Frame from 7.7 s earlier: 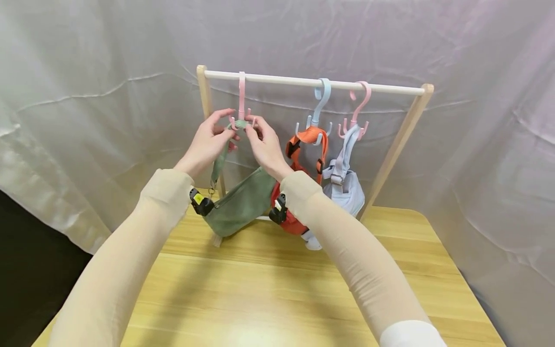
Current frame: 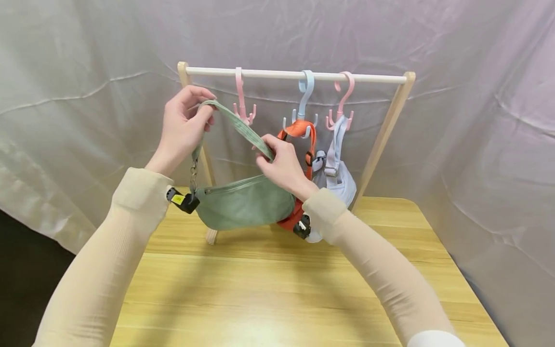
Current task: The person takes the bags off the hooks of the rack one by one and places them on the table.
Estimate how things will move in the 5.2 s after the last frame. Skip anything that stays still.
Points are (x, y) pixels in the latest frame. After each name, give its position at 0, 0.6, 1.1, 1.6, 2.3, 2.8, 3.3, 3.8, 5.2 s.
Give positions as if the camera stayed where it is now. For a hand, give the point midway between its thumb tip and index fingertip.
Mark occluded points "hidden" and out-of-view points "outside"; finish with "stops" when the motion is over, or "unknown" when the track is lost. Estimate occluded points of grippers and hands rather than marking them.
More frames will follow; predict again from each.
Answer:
green shoulder bag: (245, 204) (231, 206) (223, 224) (221, 219) (219, 213) (227, 208) (223, 207) (219, 209) (212, 221)
left hand: (215, 102) (204, 104) (194, 117) (182, 142) (176, 167) (183, 187) (188, 211) (180, 210) (179, 208)
right hand: (259, 152) (253, 180) (248, 192) (249, 188) (250, 182) (257, 181) (256, 181) (252, 187) (252, 190)

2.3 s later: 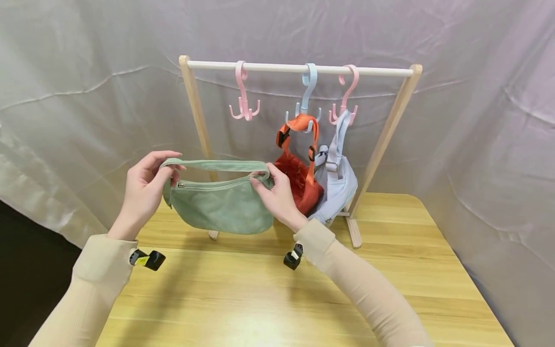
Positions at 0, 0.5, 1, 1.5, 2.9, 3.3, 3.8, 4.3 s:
green shoulder bag: (220, 206) (229, 201) (225, 200) (221, 202) (214, 214) (214, 215) (211, 217) (206, 221)
left hand: (179, 160) (186, 180) (191, 203) (183, 202) (183, 200) (181, 199) (178, 197) (174, 200)
right hand: (252, 176) (258, 175) (258, 175) (254, 181) (253, 184) (257, 183) (253, 188) (247, 197)

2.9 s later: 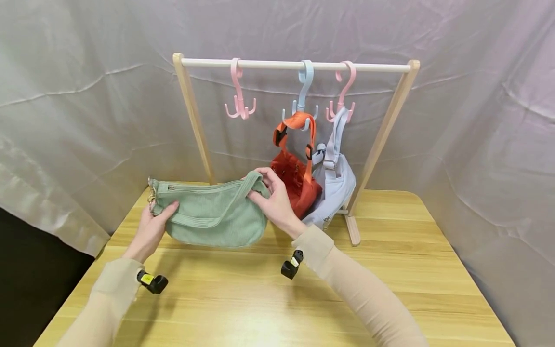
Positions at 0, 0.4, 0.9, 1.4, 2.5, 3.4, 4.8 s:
green shoulder bag: (211, 214) (210, 216) (208, 218) (203, 221) (186, 247) (185, 266) (184, 270)
left hand: (179, 200) (177, 200) (174, 198) (170, 201) (159, 219) (159, 241) (156, 241)
right hand: (250, 183) (253, 182) (250, 187) (244, 196) (225, 226) (225, 240) (224, 244)

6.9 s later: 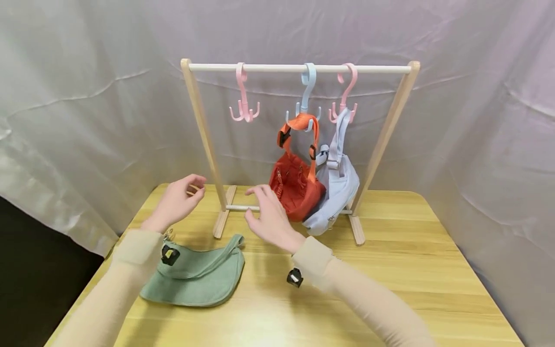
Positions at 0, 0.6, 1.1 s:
left hand: (207, 186) (252, 157) (275, 136)
right hand: (248, 203) (277, 166) (296, 146)

